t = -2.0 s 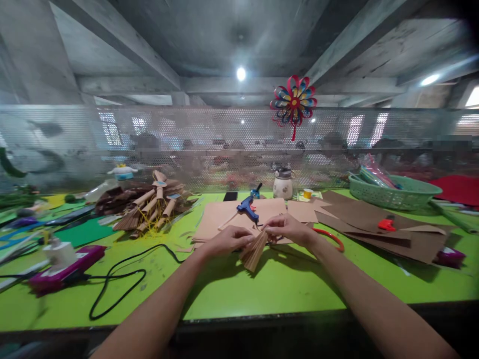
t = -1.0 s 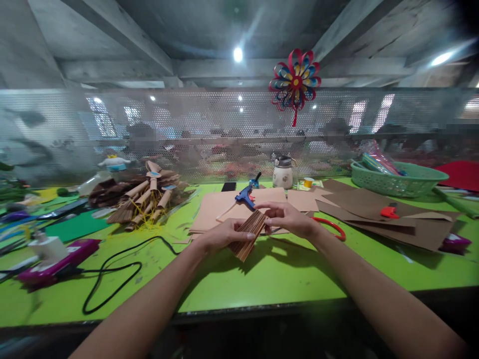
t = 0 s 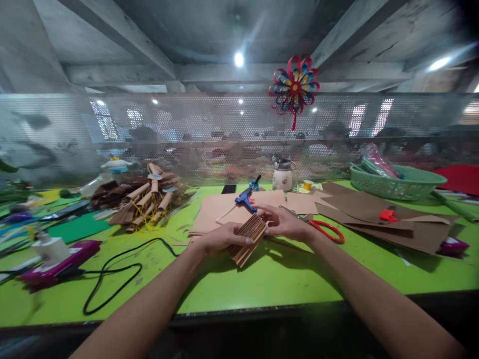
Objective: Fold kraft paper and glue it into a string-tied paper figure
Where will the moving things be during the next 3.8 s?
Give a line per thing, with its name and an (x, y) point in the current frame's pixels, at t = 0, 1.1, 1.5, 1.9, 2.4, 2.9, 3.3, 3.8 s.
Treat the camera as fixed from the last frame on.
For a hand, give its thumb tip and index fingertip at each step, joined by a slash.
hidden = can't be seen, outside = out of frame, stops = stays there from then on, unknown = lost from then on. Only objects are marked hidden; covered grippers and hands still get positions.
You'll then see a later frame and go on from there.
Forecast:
pleated brown kraft paper: (249, 240) (254, 230) (257, 238) (259, 248) (258, 243) (227, 208) (213, 205) (223, 214)
blue hot glue gun: (245, 200) (245, 200) (245, 200) (245, 200) (241, 198) (247, 200) (271, 178) (266, 199)
left hand: (254, 243)/(258, 239) (259, 241)/(259, 225) (255, 246)/(261, 238) (255, 255)/(263, 247) (249, 258)/(260, 247) (235, 211)/(235, 206) (220, 200)/(218, 199) (228, 208)/(228, 207)
right hand: (265, 235)/(252, 208) (263, 234)/(256, 218) (268, 222)/(263, 214) (270, 206)/(264, 205) (248, 209)/(249, 201) (247, 205)/(249, 197) (268, 185)/(270, 183) (265, 206)/(260, 208)

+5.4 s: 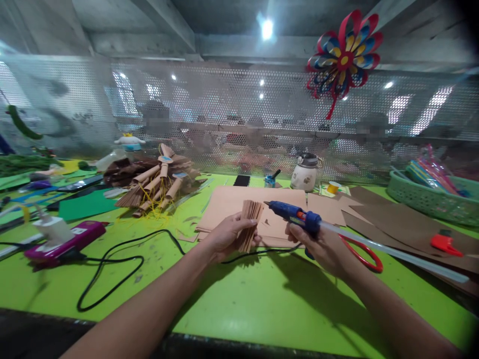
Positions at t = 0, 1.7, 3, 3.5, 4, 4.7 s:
pleated brown kraft paper: (249, 225) (280, 289) (277, 266) (273, 269) (279, 269) (261, 273)
blue hot glue gun: (296, 217) (256, 190) (258, 194) stops
spool of yellow string: (333, 187) (333, 187) (333, 187) (332, 185) (334, 175) (274, 224)
left hand: (258, 221)/(256, 221) (273, 310)/(277, 281) (289, 277)/(289, 268) (283, 263)/(276, 271) (281, 264)/(283, 260) (268, 223)/(272, 213)
right hand: (293, 230)/(290, 234) (252, 204)/(260, 194) (355, 214)/(356, 224) (335, 181)/(340, 179) (336, 174)/(339, 164) (276, 237)/(276, 209)

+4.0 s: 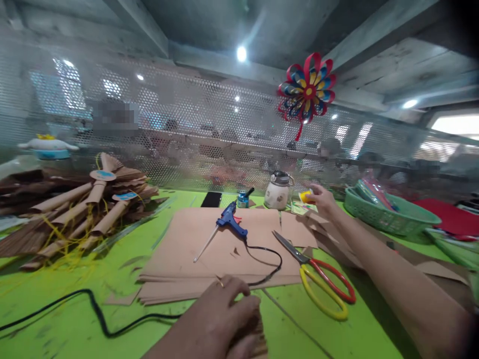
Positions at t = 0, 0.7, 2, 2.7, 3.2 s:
pleated brown kraft paper: (256, 334) (233, 344) stops
spool of yellow string: (306, 196) (251, 272) (232, 253) (205, 236) (227, 244)
left hand: (259, 337)/(261, 324) (242, 281)/(247, 256) (225, 262)/(232, 254) (198, 241)/(202, 240) (225, 261)/(217, 244)
right hand: (308, 195)/(310, 185) (253, 295)/(252, 255) (292, 239)/(285, 252) (365, 217)/(349, 221) (289, 246)/(286, 224)

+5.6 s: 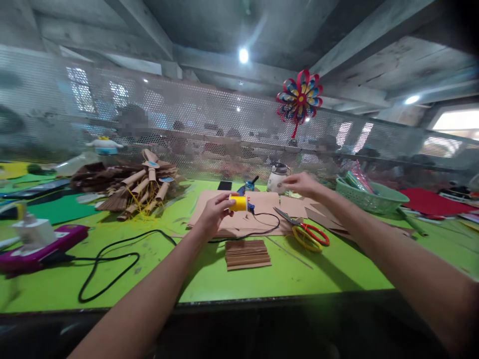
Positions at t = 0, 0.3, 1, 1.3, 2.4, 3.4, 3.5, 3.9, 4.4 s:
spool of yellow string: (238, 203) (235, 202) (231, 194) (231, 203) (231, 208) (235, 214) (236, 213) (246, 218) (246, 218)
left hand: (235, 201)/(239, 195) (231, 199)/(234, 192) (227, 198)/(230, 191) (230, 212)/(232, 198) (242, 212)/(238, 206) (238, 218)/(235, 213) (240, 219)/(236, 212) (228, 194)/(234, 186) (241, 187)/(250, 199)
right hand: (287, 188)/(285, 190) (244, 211)/(240, 214) (312, 130)/(305, 142) (339, 109)/(319, 119) unknown

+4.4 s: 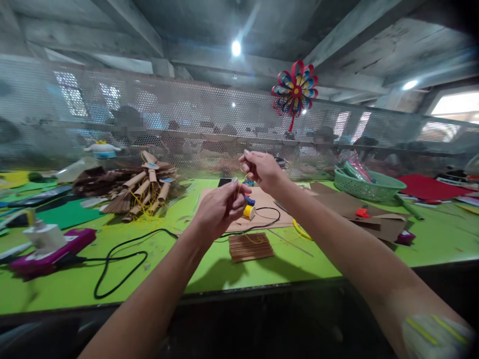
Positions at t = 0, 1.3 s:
spool of yellow string: (249, 212) (235, 206)
left hand: (240, 183)/(249, 193) (177, 161)/(188, 170)
right hand: (243, 150)/(241, 161) (234, 219)/(235, 212)

